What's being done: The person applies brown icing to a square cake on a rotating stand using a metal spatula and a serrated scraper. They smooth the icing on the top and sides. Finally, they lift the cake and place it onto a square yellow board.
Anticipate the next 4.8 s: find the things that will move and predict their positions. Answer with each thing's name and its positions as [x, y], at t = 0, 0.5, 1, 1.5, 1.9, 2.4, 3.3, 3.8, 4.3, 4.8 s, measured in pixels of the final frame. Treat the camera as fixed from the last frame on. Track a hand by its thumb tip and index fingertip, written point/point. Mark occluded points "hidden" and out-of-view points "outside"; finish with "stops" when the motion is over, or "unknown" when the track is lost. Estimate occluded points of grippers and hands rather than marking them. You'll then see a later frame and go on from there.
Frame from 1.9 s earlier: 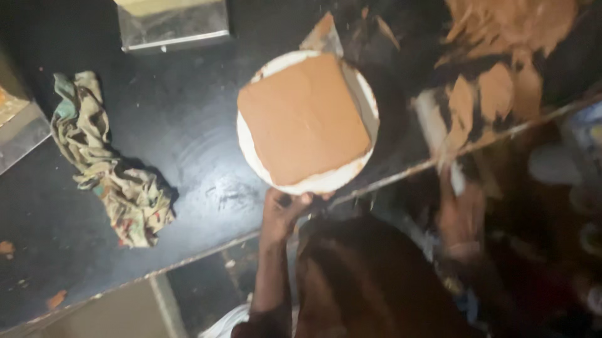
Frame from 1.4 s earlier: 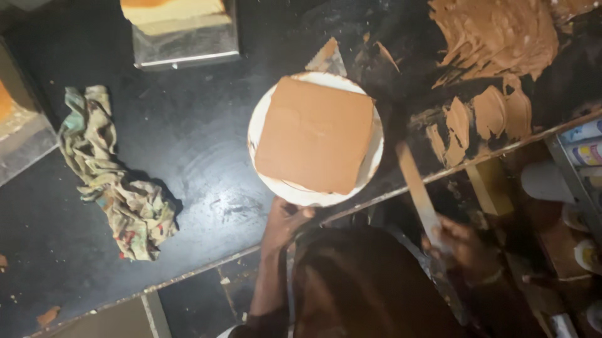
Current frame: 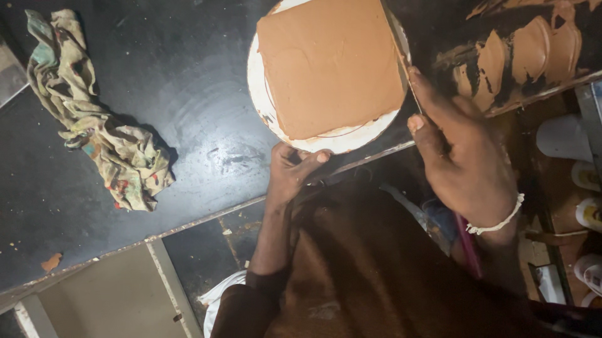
metal spatula with purple handle: [417, 99] [420, 113] [519, 113] [514, 122] [443, 125] [502, 104] [505, 98] [428, 75] [402, 84] [401, 94]
left hand: [327, 157]/[323, 147] [328, 155]/[326, 142] [327, 155]/[321, 139] [327, 156]/[321, 142] [328, 154]/[319, 131] [344, 153]/[337, 138] [318, 153]/[316, 143] [324, 158]/[321, 148] [321, 155]/[317, 136] [327, 158]/[323, 139]
right hand: [410, 119]/[415, 67] [423, 153]/[424, 100] [505, 165]/[523, 129] [520, 158]/[515, 139] [450, 171]/[452, 143] [497, 123]/[499, 142] [501, 145]/[491, 114] [428, 120]/[431, 64] [401, 111]/[403, 59] [402, 127]/[403, 76]

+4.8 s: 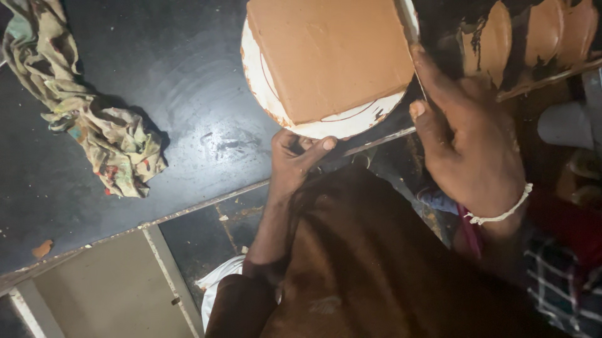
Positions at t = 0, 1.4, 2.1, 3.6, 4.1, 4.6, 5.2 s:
white round rotating cake stand: [340, 124] [341, 126] [343, 123] [360, 124] [354, 123] stops
metal spatula with purple handle: [416, 70] [493, 114] [479, 143] [479, 56] [436, 48] [433, 69] [488, 86]
left hand: [331, 142]/[327, 122] [331, 144]/[321, 131] [330, 143]/[322, 122] [345, 141]/[343, 127] [340, 142]/[339, 131] [340, 142]/[334, 141] [341, 146]/[337, 122]
right hand: [415, 107]/[419, 50] [504, 153]/[500, 127] [499, 171]/[488, 143] [482, 115]/[491, 55] [437, 93]/[444, 32] [441, 134]/[446, 72] [481, 119]/[503, 107]

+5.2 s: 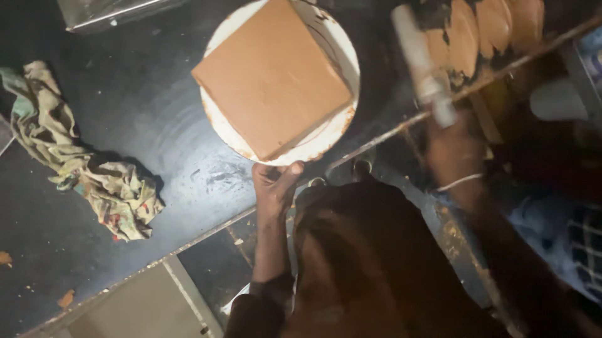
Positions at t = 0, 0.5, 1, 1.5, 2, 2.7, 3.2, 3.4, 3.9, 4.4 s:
square cake with brown icing: [272, 77] [271, 83] [267, 86] [263, 95] [284, 83] [276, 83] [276, 88] [274, 91] [275, 83] [277, 82]
metal spatula with purple handle: [433, 89] [495, 73] [417, 158] [415, 121] [427, 143] [359, 91] [342, 97] [343, 106] [436, 107] [431, 117]
left hand: [300, 168]/[294, 146] [300, 166]/[293, 143] [303, 167]/[294, 143] [318, 167]/[304, 141] [296, 169]/[295, 157] [306, 167]/[303, 156] [306, 166]/[305, 149] [307, 168]/[305, 151] [311, 166]/[306, 145] [310, 165]/[305, 145]
right hand: [433, 119]/[450, 105] [498, 103]/[506, 76] [442, 184]/[432, 158] [434, 159]/[422, 128] [452, 177]/[442, 165] [373, 130]/[359, 84] [352, 135]/[347, 89] [357, 146]/[348, 100] [443, 176]/[448, 138] [453, 162]/[452, 127]

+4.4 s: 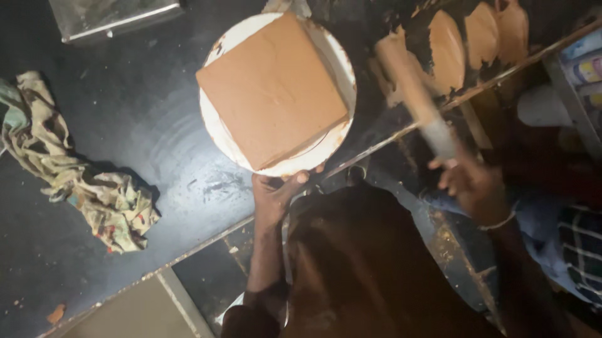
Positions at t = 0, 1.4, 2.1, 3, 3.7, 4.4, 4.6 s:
square cake with brown icing: [272, 90] [270, 97] [234, 106] [250, 90] [240, 75] [195, 108] [223, 109]
white round rotating cake stand: [303, 158] [298, 165] [287, 157] [281, 158] [263, 148] [224, 174] [246, 169]
metal spatula with purple handle: [428, 122] [422, 184] [380, 148] [367, 138] [287, 124] [314, 178] [314, 178]
left hand: [308, 174]/[301, 154] [297, 190]/[298, 178] [302, 176]/[293, 153] [267, 176]/[266, 167] [240, 179]/[240, 158] [211, 208]/[215, 197] [242, 196]/[232, 189]
right hand: [451, 167]/[449, 132] [441, 194]/[433, 188] [416, 128]/[408, 120] [394, 135]/[391, 126] [340, 122]/[344, 106] [387, 146]/[397, 145] [392, 143]/[401, 137]

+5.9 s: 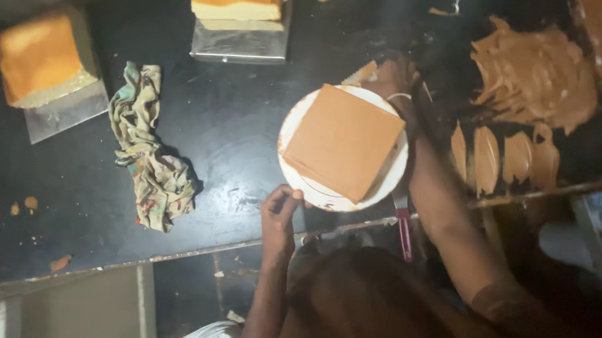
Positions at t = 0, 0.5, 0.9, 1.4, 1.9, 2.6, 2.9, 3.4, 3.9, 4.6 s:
square cake with brown icing: [343, 143] [348, 145] [349, 135] [359, 135] [357, 136] [356, 135] [354, 134] [359, 137] stops
white round rotating cake stand: [329, 198] [332, 198] [339, 192] [345, 191] [341, 192] [342, 191] [343, 191] [343, 194] [335, 192] [339, 195]
triangular serrated scraper: [363, 74] [426, 74] [470, 129] [448, 114] [431, 113] [418, 138] [410, 164] [412, 206] [524, 238] [485, 254]
left hand: [301, 194]/[304, 201] [305, 194]/[307, 203] [324, 199]/[329, 199] [315, 185]/[322, 188] [312, 184]/[319, 184] [313, 185]/[319, 186] stops
right hand: [359, 86]/[376, 71] [424, 84]/[430, 75] [472, 146]/[483, 134] [450, 130]/[456, 118] [431, 132]/[444, 123] [412, 158]/[423, 147] [406, 183]/[419, 173] [419, 224]/[427, 215] [505, 242]/[514, 229] [484, 267]/[494, 252]

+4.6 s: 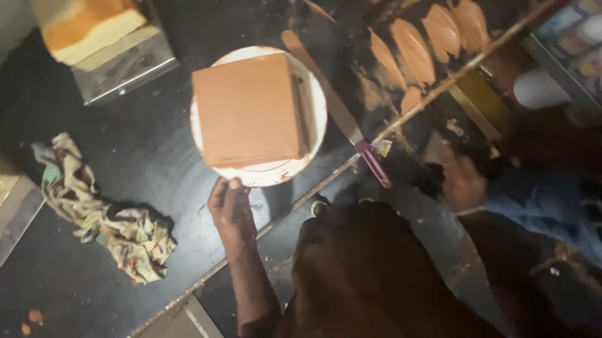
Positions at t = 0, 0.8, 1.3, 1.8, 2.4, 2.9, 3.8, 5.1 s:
square cake with brown icing: [247, 110] [242, 112] [240, 107] [240, 108] [240, 111] [225, 108] [238, 114] [236, 110]
white round rotating cake stand: [262, 175] [255, 174] [257, 171] [258, 171] [259, 174] [270, 164] [256, 175] [249, 173]
triangular serrated scraper: [438, 150] [302, 73] [284, 86] [296, 140] [420, 128] [397, 150] [282, 54] [457, 124]
left hand: [234, 181]/[238, 176] [217, 179]/[226, 173] [222, 176]/[231, 175] [225, 179]/[234, 177] [234, 185]/[239, 179] [262, 184]/[262, 170] [263, 183]/[271, 178] [269, 179]/[274, 170]
right hand: [443, 163]/[445, 145] [312, 96]/[316, 93] [291, 111]/[297, 108] [302, 160]/[314, 158] [425, 142]/[426, 121] [413, 164]/[409, 143] [293, 78]/[296, 82] [457, 140]/[442, 149]

